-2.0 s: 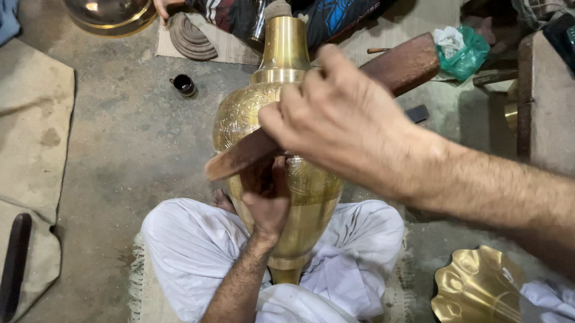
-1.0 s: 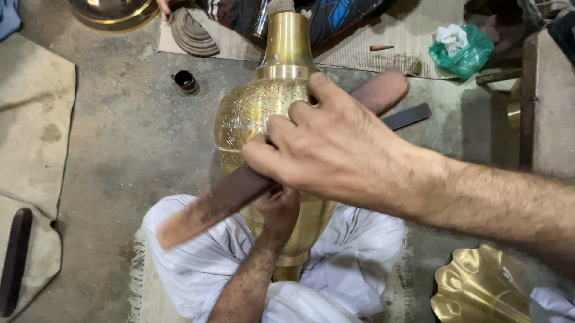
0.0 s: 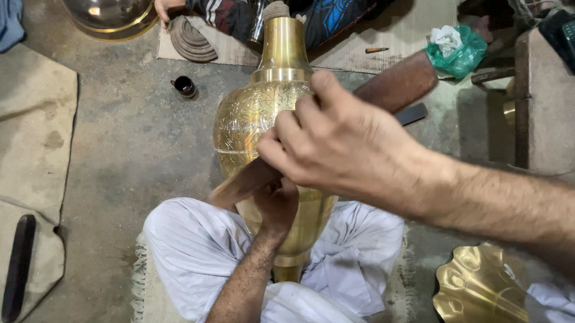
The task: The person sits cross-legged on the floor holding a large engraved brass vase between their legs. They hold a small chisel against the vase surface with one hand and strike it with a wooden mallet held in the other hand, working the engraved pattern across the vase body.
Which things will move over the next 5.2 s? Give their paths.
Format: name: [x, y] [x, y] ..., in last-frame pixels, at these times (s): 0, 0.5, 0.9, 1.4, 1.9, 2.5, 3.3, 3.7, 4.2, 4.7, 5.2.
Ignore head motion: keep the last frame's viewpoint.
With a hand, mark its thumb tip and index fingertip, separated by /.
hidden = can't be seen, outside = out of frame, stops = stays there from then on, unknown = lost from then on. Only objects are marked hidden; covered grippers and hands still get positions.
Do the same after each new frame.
dark wooden mallet bar: [325, 131] [321, 135] [372, 98] [379, 130] [336, 148] [369, 164] [402, 203] [433, 232] [405, 241] [441, 272] [418, 274]
small metal chisel: hidden hidden [277, 156] [306, 144] [295, 185] [317, 183] [357, 208] [391, 224] [386, 220] [380, 248] [371, 255]
left hand: [289, 168]/[278, 155] [294, 164]/[292, 157] [277, 157]/[269, 143] [310, 156]/[304, 133] [304, 189]/[291, 180] [317, 189]/[315, 178] [355, 214]/[367, 202] [374, 228]/[398, 223] [375, 227]/[397, 217] [367, 252]/[390, 247] [360, 257]/[379, 256]
right hand: [296, 137]/[297, 123] [324, 130]/[322, 115] [389, 116]/[391, 88] [385, 148]/[391, 129] [362, 157]/[359, 143] [373, 163]/[368, 155] [408, 208]/[419, 196] [419, 237]/[435, 230] [390, 266]/[413, 244] [398, 269]/[405, 269] [387, 265]/[398, 266]

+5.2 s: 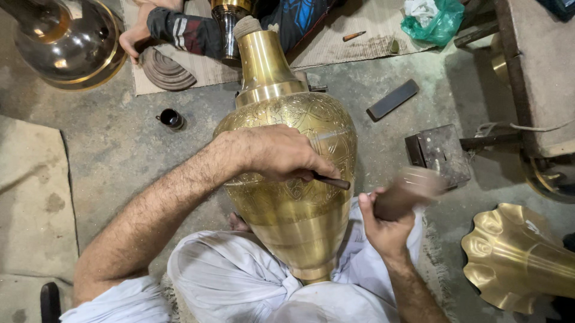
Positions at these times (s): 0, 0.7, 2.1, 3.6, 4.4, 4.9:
dark wooden mallet bar: [404, 195] [404, 112] [406, 85] [397, 138] [370, 143] [401, 166]
small metal chisel: [328, 179] [317, 124] [319, 87] [321, 103] [325, 118] [326, 126]
left hand: [312, 185]/[339, 180] [298, 137]/[324, 114] [304, 105]/[327, 79] [306, 115]/[335, 101] [310, 123]/[331, 120] [309, 129]/[335, 128]
right hand: [360, 195]/[376, 193] [384, 142]/[396, 128] [383, 111]/[399, 89] [361, 149]/[376, 141] [362, 152]/[378, 148] [362, 155]/[381, 147]

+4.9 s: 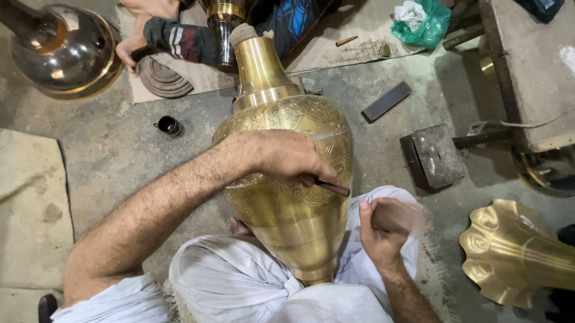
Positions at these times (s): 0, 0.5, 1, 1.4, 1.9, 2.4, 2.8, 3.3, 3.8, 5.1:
dark wooden mallet bar: [395, 215] [354, 182] [403, 148] [323, 125] [333, 125] [307, 130] [338, 145] [382, 170] [367, 167] [303, 49]
small metal chisel: [328, 186] [319, 158] [311, 157] [276, 153] [263, 172] [264, 167] [284, 163] [316, 163] [286, 122] [269, 123]
left hand: [314, 189]/[336, 187] [303, 169]/[323, 152] [294, 170]/[320, 151] [278, 170]/[275, 149] [273, 177]/[256, 164] [268, 174]/[255, 159] [280, 169]/[295, 152] [298, 176]/[326, 160] [281, 141]/[284, 110] [276, 140]/[269, 133]
right hand: [361, 203]/[377, 197] [353, 203]/[363, 192] [368, 174]/[379, 157] [357, 141]/[347, 118] [341, 124]/[330, 108] [319, 132]/[308, 112] [366, 155]/[357, 133] [361, 188]/[374, 175] [362, 193]/[375, 174] [334, 62]/[321, 39]

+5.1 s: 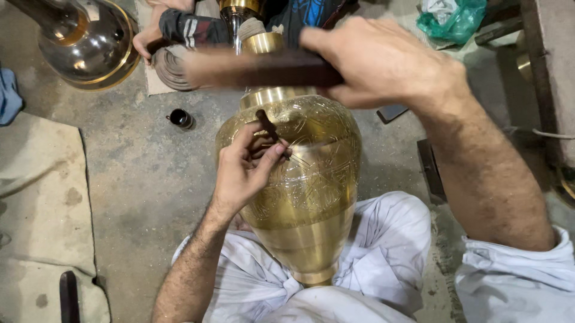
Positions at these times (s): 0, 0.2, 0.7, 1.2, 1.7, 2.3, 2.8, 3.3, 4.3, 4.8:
dark wooden mallet bar: [301, 69] [307, 64] [344, 96] [383, 133] [369, 177] [418, 208] [434, 188] [388, 161] [391, 79] [451, 41]
small metal chisel: [271, 131] [278, 128] [295, 129] [316, 138] [328, 156] [329, 184] [330, 173] [326, 154] [295, 126] [298, 122]
left hand: [277, 147]/[272, 140] [282, 146]/[278, 134] [292, 146]/[292, 119] [303, 157]/[319, 133] [307, 165]/[330, 159] [306, 186]/[336, 184] [308, 179]/[334, 170] [308, 165]/[334, 149] [290, 147]/[293, 116] [293, 142]/[296, 110]
right hand: [329, 81]/[318, 61] [348, 89]/[338, 70] [364, 105]/[360, 80] [376, 147]/[386, 128] [368, 198]/[378, 189] [384, 201]/[399, 193] [382, 194]/[397, 185] [394, 172]/[402, 160] [386, 111]/[393, 87] [399, 79]/[419, 58]

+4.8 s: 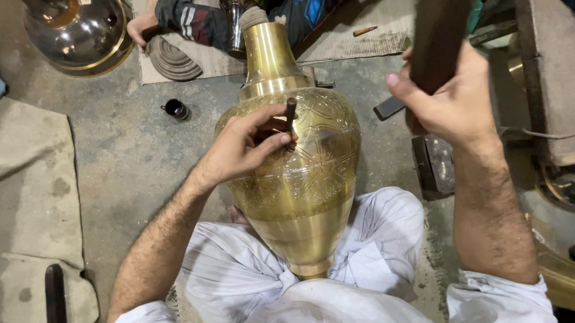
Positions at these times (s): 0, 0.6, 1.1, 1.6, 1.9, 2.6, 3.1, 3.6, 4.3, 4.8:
dark wooden mallet bar: [436, 49] [405, 57] [372, 78] [374, 163] [404, 188] [407, 144] [448, 52] [334, 30] [364, 70] [332, 101]
small metal chisel: [290, 121] [314, 122] [309, 116] [321, 148] [343, 167] [336, 152] [308, 131] [287, 130] [273, 146] [276, 142]
left hand: [286, 140]/[289, 109] [304, 143]/[313, 113] [303, 141]/[308, 116] [316, 161]/[339, 146] [323, 174]/[349, 162] [316, 163]/[339, 148] [302, 151]/[309, 123] [286, 147]/[283, 123] [285, 153]/[274, 147] [282, 162]/[267, 153]
right hand: [387, 83]/[406, 64] [379, 118]/[389, 86] [390, 117]/[396, 89] [375, 186]/[391, 175] [383, 208]/[399, 198] [393, 166]/[408, 149] [388, 113]/[413, 83] [362, 87]/[355, 59] [384, 82]/[374, 52] [299, 130]/[290, 104]

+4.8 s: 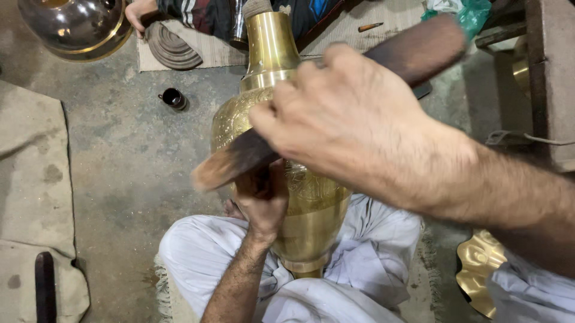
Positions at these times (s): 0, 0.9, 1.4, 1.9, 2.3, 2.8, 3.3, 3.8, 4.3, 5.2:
dark wooden mallet bar: [328, 106] [314, 83] [316, 79] [303, 87] [305, 85] [335, 87] [369, 161] [397, 151] [371, 158] [386, 85]
small metal chisel: [273, 140] [279, 133] [279, 128] [278, 130] [280, 130] [274, 127] [302, 117] [328, 145] [328, 126] [303, 112]
left hand: [279, 160]/[265, 150] [274, 153]/[274, 134] [276, 146]/[274, 128] [278, 147]/[277, 134] [281, 150]/[283, 133] [273, 139]/[266, 125] [296, 138]/[306, 112] [306, 155]/[331, 143] [311, 143]/[334, 122] [301, 133]/[307, 105]
right hand: [295, 132]/[288, 107] [331, 83]/[314, 62] [332, 86]/[314, 61] [320, 88]/[305, 65] [321, 89]/[312, 68] [351, 98]/[340, 76] [365, 190]/[379, 177] [384, 173]/[404, 160] [371, 182]/[386, 168] [401, 118]/[412, 91]

